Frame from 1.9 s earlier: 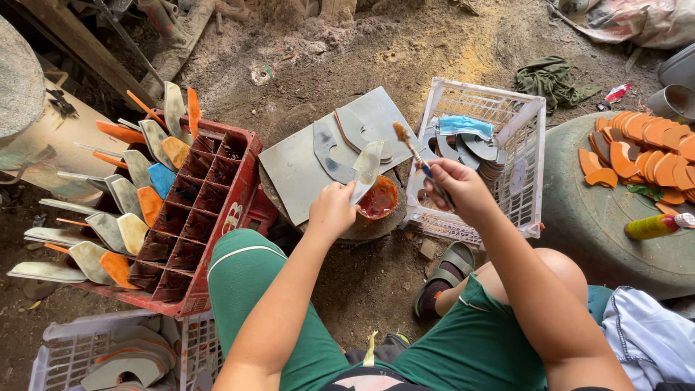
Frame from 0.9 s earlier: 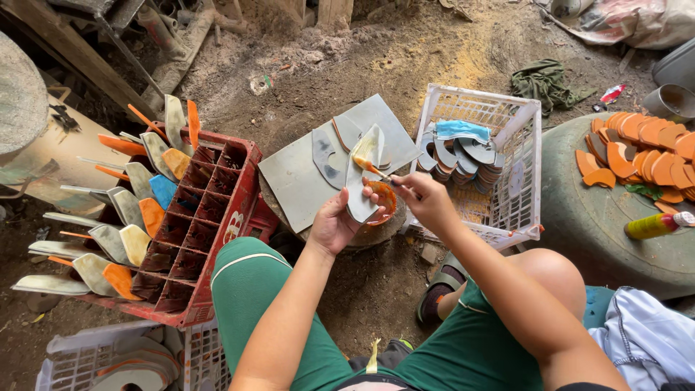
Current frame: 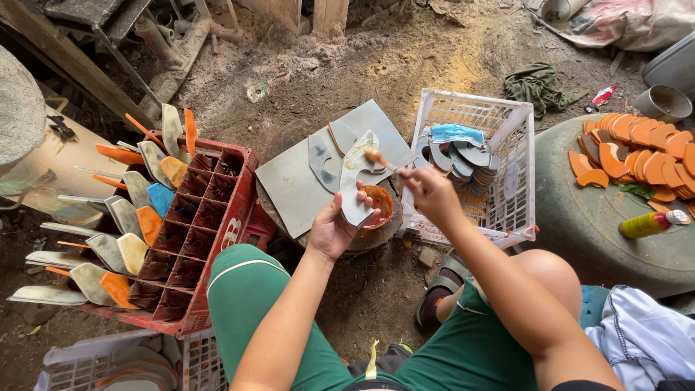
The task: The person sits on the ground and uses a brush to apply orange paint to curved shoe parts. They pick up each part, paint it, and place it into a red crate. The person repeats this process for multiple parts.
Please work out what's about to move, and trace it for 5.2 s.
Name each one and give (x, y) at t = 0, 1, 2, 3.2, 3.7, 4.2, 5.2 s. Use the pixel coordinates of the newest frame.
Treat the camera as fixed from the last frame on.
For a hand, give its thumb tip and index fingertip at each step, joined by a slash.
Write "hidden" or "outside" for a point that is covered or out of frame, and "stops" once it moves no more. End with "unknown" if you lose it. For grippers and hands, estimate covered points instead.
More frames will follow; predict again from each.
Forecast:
small blue-handled paintbrush: (396, 169) (401, 160) (411, 164) (415, 154) (414, 157) (409, 162) (393, 171)
right hand: (405, 181)/(406, 175) (408, 177)/(407, 169) (406, 180)/(407, 180) (412, 168)/(416, 159) (416, 168)/(418, 163) (406, 174)/(411, 168) (394, 189)/(396, 177)

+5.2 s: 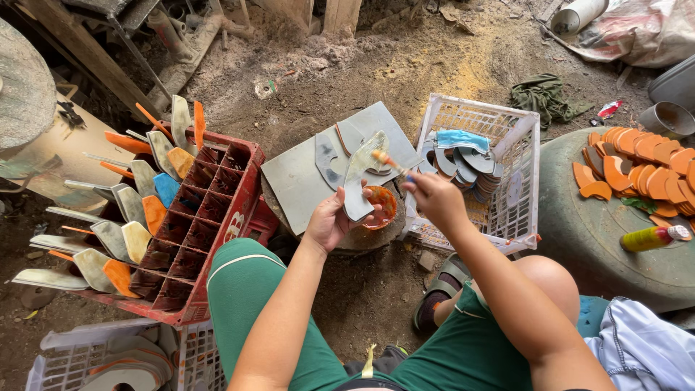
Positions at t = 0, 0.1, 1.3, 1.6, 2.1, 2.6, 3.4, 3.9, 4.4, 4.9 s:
curved grey shoe part: (357, 175) (358, 173) (359, 172) (362, 180) (356, 180) (369, 187) (365, 189) (353, 180) (359, 165) (386, 153)
small blue-handled paintbrush: (401, 171) (406, 165) (416, 162) (410, 165) (380, 203) (392, 181) (411, 168) (377, 203) (414, 174) (444, 151)
left hand: (338, 184)/(363, 184) (339, 185)/(365, 183) (360, 206)/(350, 183) (354, 210)/(352, 188) (348, 211)/(344, 187) (349, 216)/(353, 194) (353, 220)/(352, 196) (350, 210)/(335, 183) (369, 188)/(376, 170) (396, 208)/(406, 213)
right hand: (402, 188)/(404, 176) (405, 183)/(409, 171) (419, 175)/(420, 172) (414, 178)/(415, 163) (392, 210)/(389, 198) (399, 195)/(395, 182) (416, 183)/(415, 171) (388, 213)/(384, 203) (400, 189)/(393, 203) (419, 176)/(416, 178)

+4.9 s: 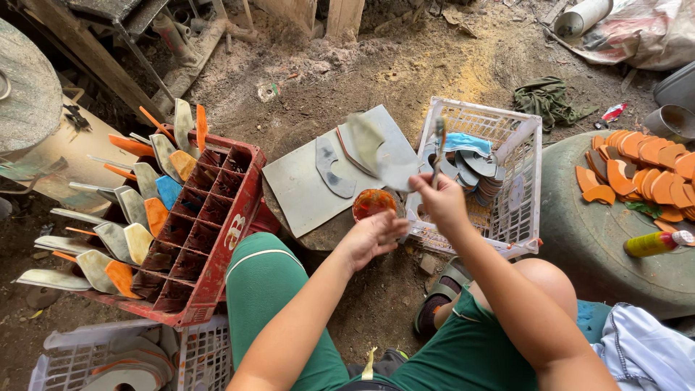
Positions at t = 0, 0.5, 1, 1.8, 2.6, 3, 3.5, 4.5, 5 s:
curved grey shoe part: (382, 157) (383, 186) (387, 206) (350, 188) (349, 187) (351, 185) (363, 187) stops
small blue-handled paintbrush: (439, 155) (428, 158) (418, 167) (403, 187) (402, 191) (399, 194) (379, 211) (393, 195) (389, 201)
left hand: (392, 213)/(403, 217) (352, 202)/(353, 159) (356, 220)/(373, 195) (337, 216)/(334, 197) (339, 211)/(334, 198) (340, 210)/(336, 197) (345, 211)/(347, 197) (341, 216)/(341, 200) (337, 215)/(343, 199)
right hand: (414, 180)/(412, 183) (419, 185)/(419, 186) (419, 195)/(419, 194) (414, 196)/(418, 201) (413, 206)/(413, 194) (409, 209)/(407, 199) (399, 211)/(399, 207) (402, 203)/(404, 200) (405, 204)/(406, 200)

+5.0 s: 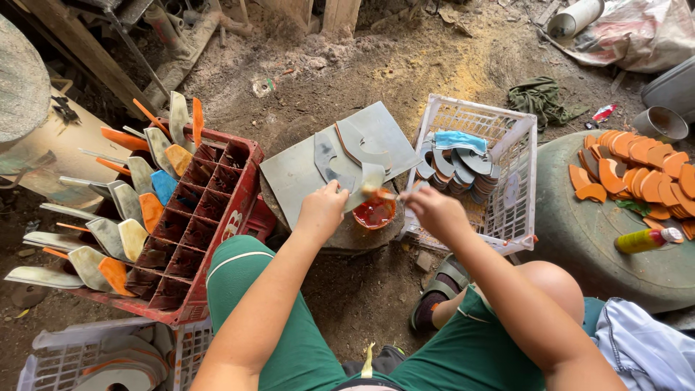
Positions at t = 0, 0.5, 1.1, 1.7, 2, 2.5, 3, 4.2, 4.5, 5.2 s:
curved grey shoe part: (365, 186) (368, 194) (369, 200) (367, 200) (363, 194) (353, 196) (354, 193) (342, 183) (340, 180) (356, 194)
small blue-handled paintbrush: (393, 197) (401, 186) (408, 183) (400, 188) (417, 181) (395, 208) (403, 195) (414, 185) (405, 203) (387, 192)
left hand: (340, 210)/(347, 193) (337, 216)/(348, 199) (338, 223)/(349, 202) (340, 224)/(348, 202) (336, 223)/(343, 201) (324, 216)/(329, 208) (327, 215)/(332, 203) (318, 201)/(321, 196) (322, 208)/(323, 193) (341, 199)/(363, 194)
right hand: (409, 199)/(410, 196) (409, 200)/(411, 196) (413, 196)/(413, 190) (410, 199)/(412, 191) (422, 195)/(422, 187) (405, 214)/(405, 212) (413, 205)/(414, 197) (428, 199)/(427, 186) (421, 207)/(420, 200) (400, 199)/(396, 185)

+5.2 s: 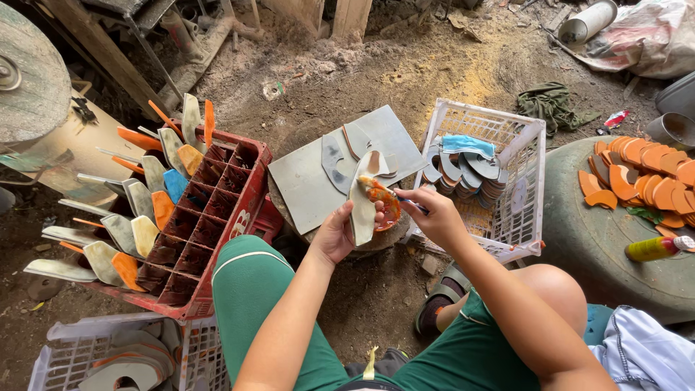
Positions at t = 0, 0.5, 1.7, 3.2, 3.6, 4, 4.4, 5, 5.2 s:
curved grey shoe part: (362, 197) (364, 202) (353, 200) (356, 210) (352, 207) (357, 209) (361, 214) (354, 209) (350, 206)
small blue-handled paintbrush: (393, 195) (398, 181) (405, 184) (393, 194) (401, 189) (399, 190) (383, 200) (403, 188) (397, 198)
left hand: (347, 202)/(369, 197) (349, 205)/(371, 201) (340, 204)/(360, 198) (346, 219)/(368, 209) (344, 218)/(364, 207) (345, 217)/(366, 208) (348, 221)/(371, 212) (343, 218)/(363, 208) (339, 216)/(358, 204)

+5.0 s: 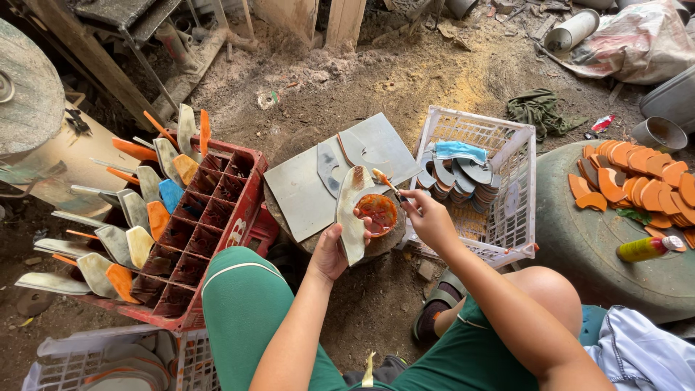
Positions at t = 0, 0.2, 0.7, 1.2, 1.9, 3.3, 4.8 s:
small blue-handled paintbrush: (396, 192) (390, 203) (372, 213) (390, 196) (400, 190) (392, 201) (400, 191)
left hand: (338, 224)/(358, 213) (334, 221)/(352, 209) (339, 221)/(362, 214) (340, 227)/(362, 216) (336, 225)/(359, 214) (336, 222)/(361, 213) (342, 237)/(341, 212)
right hand: (401, 206)/(400, 193) (400, 216)/(396, 204) (392, 218)/(385, 208) (401, 207)/(396, 196) (407, 203)/(404, 189) (403, 208)/(398, 198) (412, 201)/(409, 195)

